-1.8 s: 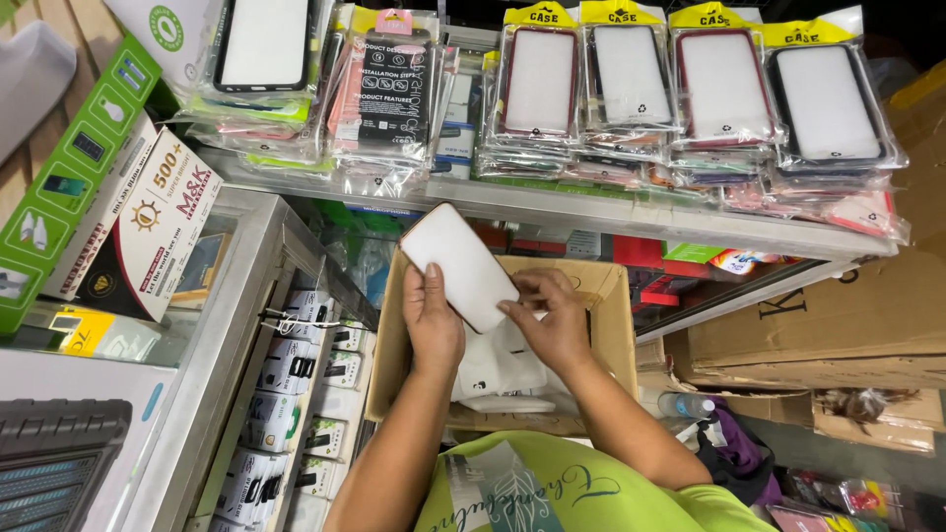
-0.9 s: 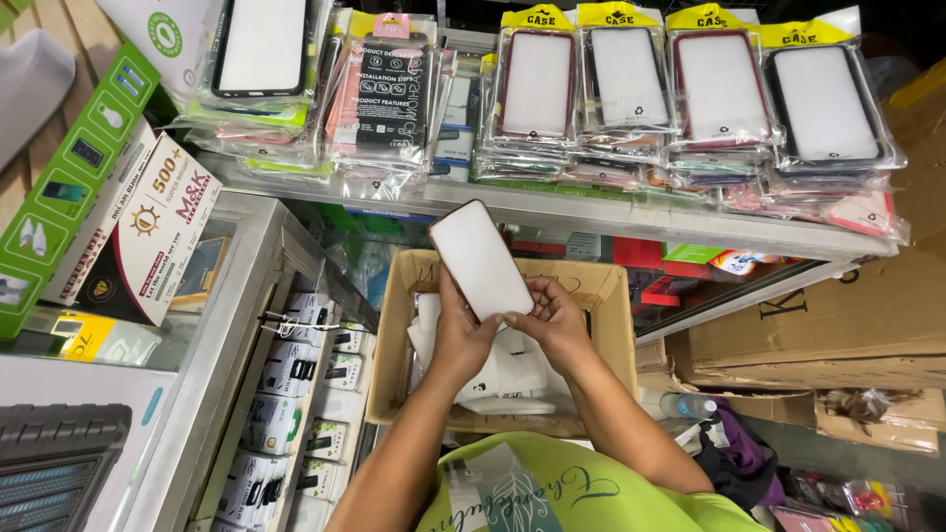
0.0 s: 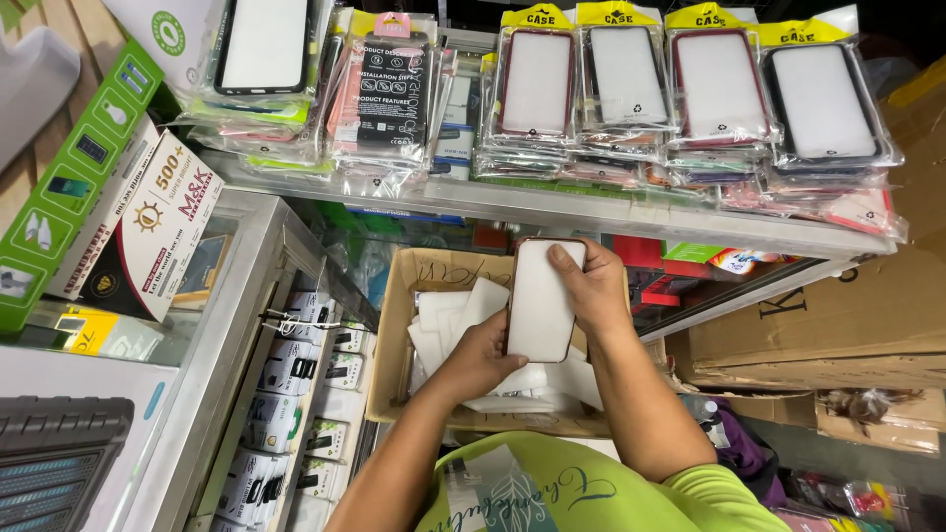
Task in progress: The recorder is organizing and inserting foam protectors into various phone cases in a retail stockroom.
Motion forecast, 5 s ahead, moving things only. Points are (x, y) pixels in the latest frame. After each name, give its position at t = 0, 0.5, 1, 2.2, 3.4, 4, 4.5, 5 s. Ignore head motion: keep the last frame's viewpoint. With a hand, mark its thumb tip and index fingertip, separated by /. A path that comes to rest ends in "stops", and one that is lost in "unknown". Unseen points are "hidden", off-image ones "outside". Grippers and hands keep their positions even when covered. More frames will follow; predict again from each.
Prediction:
red floral phone case with foam insert: (544, 300) (509, 277) (522, 335) (543, 284) (488, 279) (483, 276) (529, 271) (514, 278)
clear plastic sleeve with pink tab: (386, 98) (386, 98) (386, 98) (386, 98) (386, 98) (386, 98) (386, 98) (406, 98)
left hand: (530, 362)/(537, 320) (503, 310)/(506, 293) (505, 304)/(499, 279) (506, 310)/(491, 257) (483, 299)/(480, 269) (479, 288)/(488, 272) (373, 158)/(379, 109) (367, 164)/(383, 143)
right hand: (551, 254)/(548, 251) (533, 286)/(528, 284) (538, 286)/(532, 289) (554, 294)/(549, 286) (530, 315)/(526, 298) (512, 318)/(524, 273) (536, 302)/(562, 250) (534, 301)/(521, 291)

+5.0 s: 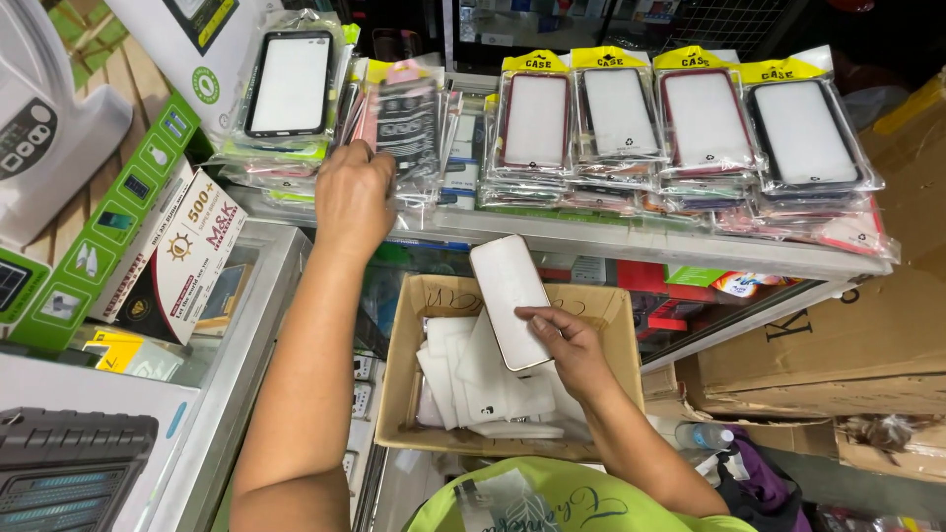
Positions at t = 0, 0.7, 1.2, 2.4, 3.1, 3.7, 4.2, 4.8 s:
red floral phone case with foam insert: (514, 301) (512, 270) (493, 247) (580, 285) (513, 344) (510, 337) (512, 328) (522, 356)
clear plastic sleeve with pink tab: (406, 136) (488, 236) (476, 220) (417, 213) (382, 213) (376, 230) (383, 217) (409, 213)
left hand: (371, 197)/(386, 177) (452, 301)/(449, 301) (471, 331)/(474, 312) (456, 307)/(453, 293) (465, 303)/(463, 295) (450, 341)/(448, 267) (454, 322)/(436, 268) (445, 308)/(445, 302)
right hand: (535, 323)/(521, 314) (565, 287)/(525, 283) (530, 272)/(517, 268) (573, 326)/(581, 306) (534, 371)/(533, 356) (532, 361)/(536, 310) (526, 357)/(545, 310) (554, 376)/(541, 327)

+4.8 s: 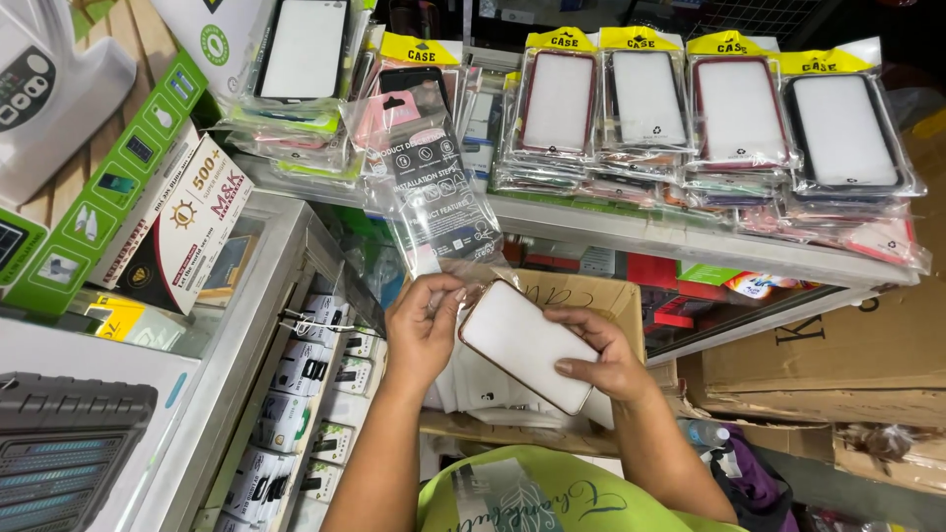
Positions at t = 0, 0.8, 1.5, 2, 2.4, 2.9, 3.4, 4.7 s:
red floral phone case with foam insert: (529, 346) (524, 323) (531, 306) (544, 308) (567, 295) (541, 265) (525, 274) (526, 269)
clear plastic sleeve with pink tab: (429, 192) (419, 225) (430, 192) (470, 184) (481, 196) (479, 222) (489, 225) (471, 216)
left hand: (457, 291)/(457, 285) (467, 319)/(468, 263) (460, 278)/(460, 264) (460, 286)/(445, 257) (487, 296)/(486, 268) (484, 312)/(488, 291) (487, 309)/(482, 302) (504, 300)/(503, 295)
right hand: (560, 368)/(552, 318) (538, 351)/(550, 306) (543, 335)/(569, 289) (551, 337)/(574, 291) (561, 328)/(568, 303) (547, 302)/(551, 276) (528, 307)/(534, 305) (541, 292)/(536, 284)

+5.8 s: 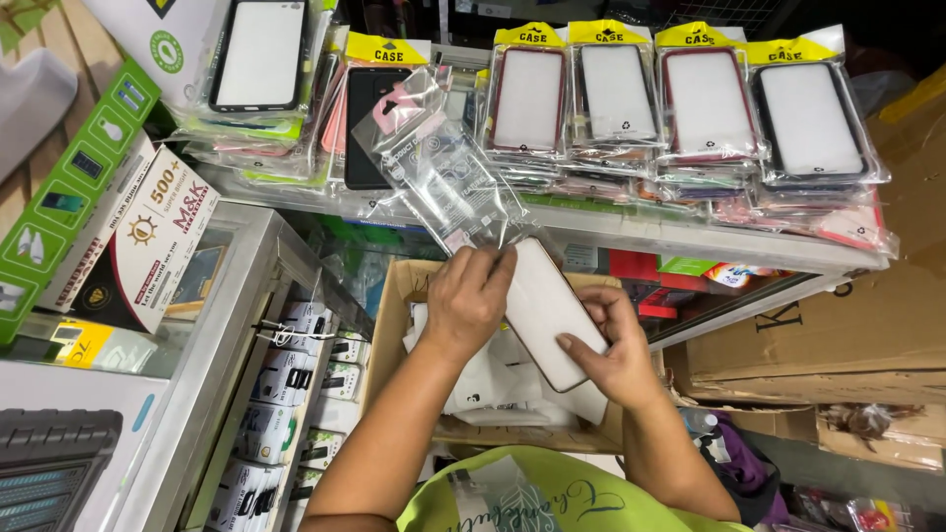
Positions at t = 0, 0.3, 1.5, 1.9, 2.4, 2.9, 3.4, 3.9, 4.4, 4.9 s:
red floral phone case with foam insert: (550, 313) (542, 303) (469, 253) (454, 246) (475, 235) (477, 236) (485, 235) (457, 257) (494, 261) (852, 82)
clear plastic sleeve with pink tab: (443, 170) (434, 179) (465, 249) (449, 240) (474, 230) (477, 228) (485, 226) (454, 248) (490, 249) (851, 79)
left hand: (500, 262)/(508, 246) (502, 278)/(511, 259) (536, 349)/(545, 322) (495, 340)/(501, 313) (463, 343)/(474, 301) (457, 314)/(460, 308) (454, 311)/(459, 308) (472, 314)/(448, 285) (499, 326)/(493, 304) (432, 301)/(431, 280)
right hand: (562, 336)/(577, 303) (563, 322)/(579, 289) (538, 316)/(545, 289) (534, 303)/(531, 296) (514, 331)/(506, 317) (517, 296)/(515, 296) (515, 298)/(518, 302) (495, 309)/(512, 278) (533, 298)/(532, 266) (896, 102)/(941, 80)

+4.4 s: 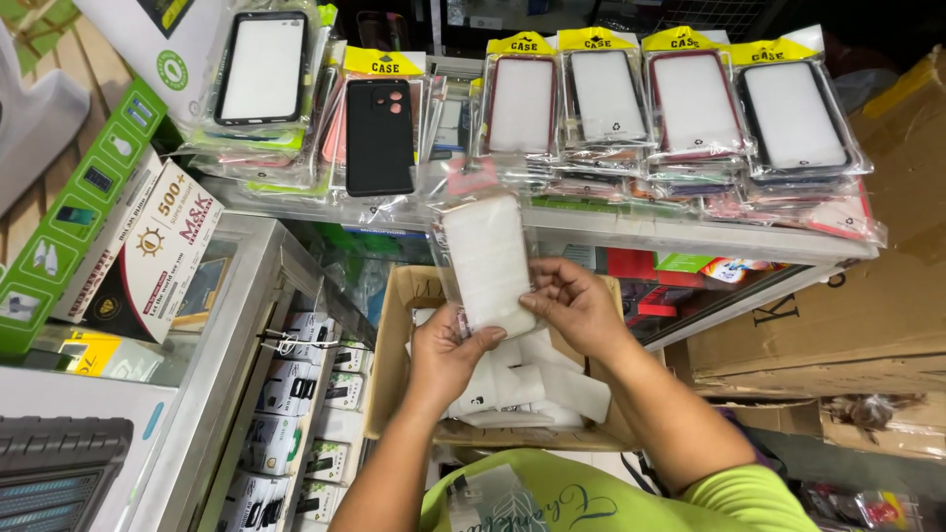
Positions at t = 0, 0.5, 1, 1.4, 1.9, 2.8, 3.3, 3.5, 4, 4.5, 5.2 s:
red floral phone case with foam insert: (491, 266) (833, 80) (798, 101) (802, 113) stops
clear plastic sleeve with pink tab: (486, 254) (831, 76) (796, 96) (800, 109) stops
black phone case: (378, 137) (378, 137) (378, 137) (397, 136) (440, 188) (427, 288) (409, 290) (408, 290) (410, 290) (440, 295) (464, 294)
white foam sheet: hidden hidden hidden hidden hidden hidden hidden hidden hidden (524, 287) (465, 301)
left hand: (498, 330)/(491, 308) (430, 308)/(429, 287) (442, 301)/(440, 282) (411, 213)/(412, 169) (449, 275)/(458, 252) (430, 314)/(408, 264) (415, 312)/(387, 266) (414, 310)/(384, 264) (416, 309)/(389, 266) (434, 311)/(421, 272) (468, 322)/(424, 275)
right hand: (530, 301)/(528, 270) (876, 97)/(918, 75) (834, 117)/(881, 97) (564, 232)/(566, 214) (466, 221)/(462, 204) (486, 331)/(500, 325) (504, 358)/(500, 336) (530, 364)/(552, 336) (543, 355)/(536, 321) (546, 305)/(541, 278) (483, 320)/(494, 294)

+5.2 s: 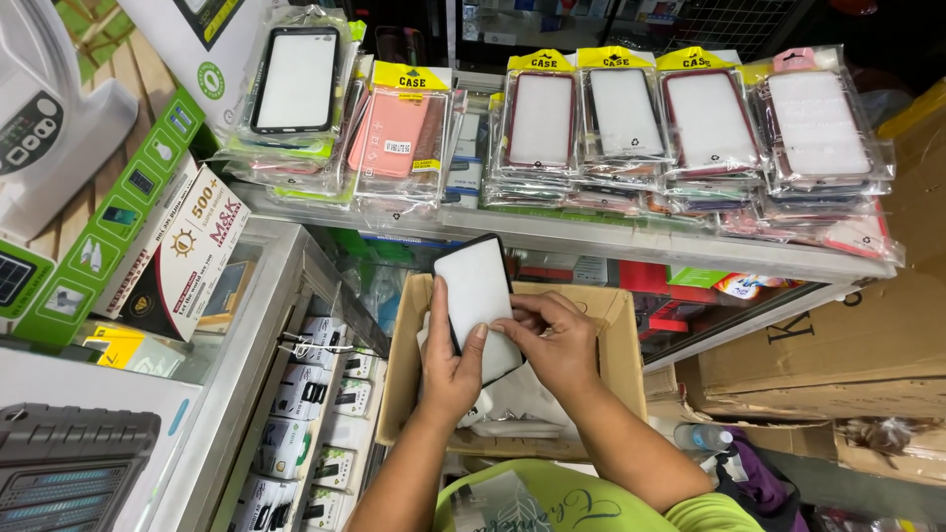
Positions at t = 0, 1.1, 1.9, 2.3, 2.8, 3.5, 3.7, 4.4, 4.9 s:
black phone case: (477, 300) (473, 308) (432, 301) (441, 304) (435, 305) (477, 318) (473, 316) (488, 318) (460, 303)
white foam sheet: (479, 307) (473, 308) (523, 336) (507, 381) hidden hidden hidden hidden hidden
white rounded foam sheet: hidden hidden hidden (563, 362) (542, 320) (475, 322) (472, 319) (494, 313) (506, 303)
left hand: (482, 326)/(440, 279) (464, 320)/(452, 286) (409, 304)/(416, 287) (417, 306)/(425, 289) (415, 309)/(422, 292) (451, 324)/(465, 307) (448, 321)/(459, 304) (477, 318)/(482, 318) (466, 309)/(465, 314)
right hand: (497, 325)/(508, 300) (504, 315)/(511, 300) (531, 331)/(533, 331) (543, 338)/(555, 338) (550, 331)/(549, 284) (488, 336)/(510, 298) (497, 347)/(511, 298) (480, 369)/(501, 326) (518, 327)/(516, 317)

